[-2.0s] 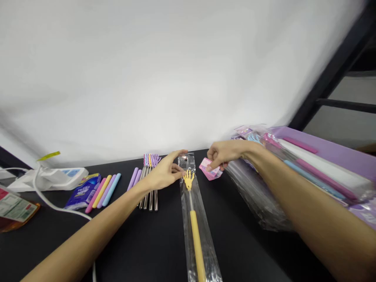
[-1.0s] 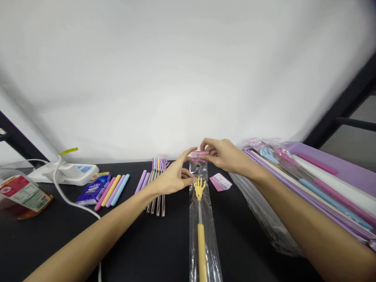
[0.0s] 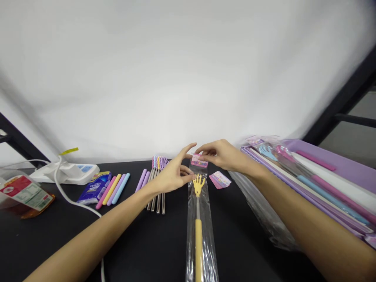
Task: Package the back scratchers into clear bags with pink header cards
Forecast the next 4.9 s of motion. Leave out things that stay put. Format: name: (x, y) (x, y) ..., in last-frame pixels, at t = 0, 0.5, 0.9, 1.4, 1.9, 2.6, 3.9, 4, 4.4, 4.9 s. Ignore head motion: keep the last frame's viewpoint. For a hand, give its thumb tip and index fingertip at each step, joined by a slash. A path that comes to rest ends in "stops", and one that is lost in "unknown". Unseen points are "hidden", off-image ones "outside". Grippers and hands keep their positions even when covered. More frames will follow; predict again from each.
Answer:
yellow back scratcher in clear bag: (199, 222) (196, 223) (203, 222) (206, 218) (191, 216) (339, 161) (216, 157) stops
pink header card: (199, 161) (198, 164) (198, 166) (199, 165) (198, 161) (226, 113) (255, 140) stops
left hand: (197, 176)/(197, 144) (198, 177)/(195, 143) (198, 177)/(194, 143) (198, 176)/(193, 144) (196, 172)/(189, 141) (222, 133)/(209, 121) (176, 157)/(175, 160) (158, 160)/(159, 163) (123, 174)/(135, 169) (112, 184)/(128, 177)
right hand: (199, 157)/(194, 156) (200, 161)/(198, 160) (199, 160)/(198, 158) (197, 160)/(198, 158) (196, 161)/(194, 148) (252, 146)/(253, 137) (193, 147)/(196, 147) (183, 154)/(185, 153) (167, 180)/(168, 174) (165, 181)/(167, 175)

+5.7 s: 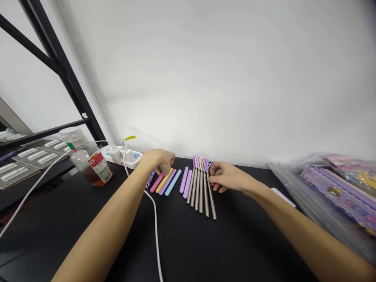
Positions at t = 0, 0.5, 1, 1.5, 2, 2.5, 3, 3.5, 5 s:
telescopic metal rod with purple claw: (210, 190) (210, 191) (212, 190) (215, 181) (242, 145) (261, 135) (265, 139) (242, 160) (237, 164)
purple handle grip: (187, 184) (187, 184) (187, 184) (181, 186) (200, 175) (207, 169) (214, 168) (208, 158) (200, 157)
blue handle grip: (173, 183) (179, 184) stops
left hand: (163, 174)/(172, 167) (167, 170)/(172, 164) (185, 176)/(189, 172) (182, 176)/(186, 169) (210, 168)/(211, 167) (225, 161)/(218, 164) (238, 161)/(225, 161) (216, 161)/(212, 165) (212, 164)/(211, 164)
right hand: (209, 182)/(211, 177) (208, 181)/(210, 176) (209, 181)/(212, 173) (214, 172)/(216, 165) (245, 135)/(243, 139) (263, 126)/(260, 132) (253, 142)/(246, 144) (252, 139)/(243, 158) (242, 166)/(247, 177)

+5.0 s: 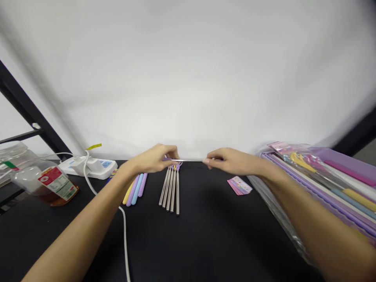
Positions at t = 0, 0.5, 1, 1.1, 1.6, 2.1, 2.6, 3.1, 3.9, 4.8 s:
telescopic metal rod with purple claw: (200, 161) (200, 162) (200, 161) (197, 160) (194, 156) (174, 149) (162, 145) (164, 146) (184, 152) (208, 153)
purple handle grip: (167, 159) (154, 159) (141, 159) (137, 156) (130, 149) (80, 133) (43, 125) (47, 133) (110, 147) (166, 151)
left hand: (179, 164)/(179, 164) (182, 161)/(178, 163) (192, 164)/(188, 169) (187, 162)/(181, 168) (193, 157)/(188, 159) (179, 154)/(171, 153) (172, 148)/(160, 147) (172, 144)/(162, 149) (176, 140)/(173, 147) (169, 140)/(163, 154)
right hand: (205, 162)/(211, 172) (198, 169)/(215, 171) (198, 169)/(215, 168) (199, 168)/(215, 167) (201, 159)/(216, 165) (207, 158)/(224, 163) (216, 157)/(234, 159) (220, 155)/(235, 162) (217, 157)/(228, 161) (224, 156)/(231, 160)

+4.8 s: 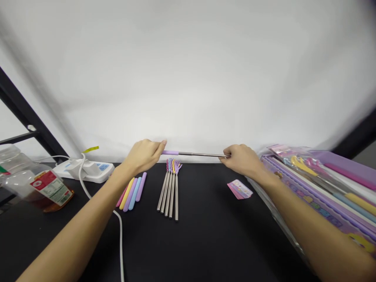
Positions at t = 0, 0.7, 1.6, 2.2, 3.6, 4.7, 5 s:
telescopic metal rod with purple claw: (209, 155) (208, 160) (183, 150) (160, 150) (196, 150) (207, 160) (211, 162)
purple handle grip: (166, 153) (186, 160) (110, 138) (53, 137) (127, 141) (189, 160) (184, 161)
left hand: (168, 142)/(162, 156) (193, 165)/(198, 159) (175, 155)/(175, 150) (188, 156)/(181, 157) (165, 144)/(158, 154) (190, 161)/(193, 159) (188, 162)/(188, 163)
right hand: (224, 158)/(232, 163) (204, 162)/(213, 169) (204, 153)/(219, 166) (204, 153)/(221, 167) (223, 155)/(228, 163) (202, 163)/(209, 168) (211, 165)/(211, 169)

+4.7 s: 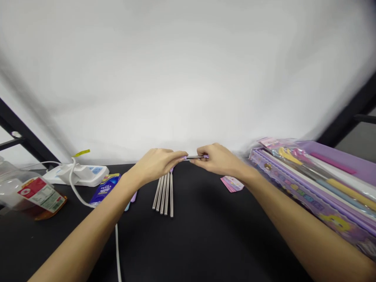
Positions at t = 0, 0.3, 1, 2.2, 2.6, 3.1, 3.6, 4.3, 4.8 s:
telescopic metal rod with purple claw: (199, 157) (202, 159) (194, 159) (176, 158) (185, 152) (197, 156) (202, 160) (237, 168) (231, 167)
purple handle grip: (181, 158) (176, 160) (140, 149) (104, 161) (128, 154) (175, 156) (182, 161) (216, 175) (210, 173)
left hand: (182, 159)/(186, 157) (180, 160)/(181, 162) (171, 156)/(176, 153) (180, 159)/(180, 157) (165, 154)/(164, 153) (171, 156)/(168, 158) (189, 164)/(190, 161) (222, 177)/(221, 177) (217, 174)/(213, 178)
right hand: (194, 160)/(202, 165) (202, 162)/(203, 165) (212, 167)/(214, 168) (205, 153)/(212, 156) (209, 152)/(215, 156) (203, 156)/(207, 160) (200, 164)/(207, 168) (264, 166)/(262, 165) (258, 178)/(261, 174)

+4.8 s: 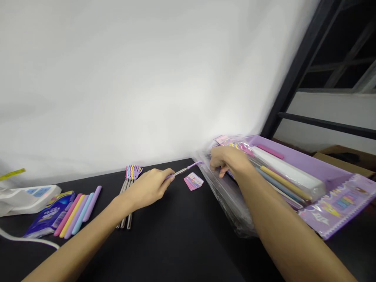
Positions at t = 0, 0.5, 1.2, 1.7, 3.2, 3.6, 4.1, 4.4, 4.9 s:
telescopic metal rod with purple claw: (188, 168) (181, 163) (155, 178) (153, 174) (150, 160) (157, 153) (159, 154) (165, 151) (173, 143)
purple handle grip: (169, 176) (161, 172) (131, 180) (131, 178) (128, 173) (133, 170) (125, 177) (135, 174) (149, 165)
clear plastic bag: hidden hidden (182, 149) (166, 146) (178, 144) (174, 143) (164, 153) (178, 142) (175, 144)
left hand: (174, 177)/(174, 180) (167, 173)/(167, 179) (137, 183)/(137, 184) (137, 180)/(138, 183) (135, 171)/(136, 178) (142, 167)/(147, 166) (146, 166)/(141, 173) (141, 176)/(150, 167) (146, 174)/(154, 164)
right hand: (214, 174)/(215, 170) (219, 162)/(218, 162) (174, 153)/(174, 133) (164, 149)/(169, 150) (165, 150)/(171, 157) (159, 151)/(160, 157) (156, 155)/(154, 154) (162, 150)/(162, 149) (163, 148)/(164, 148)

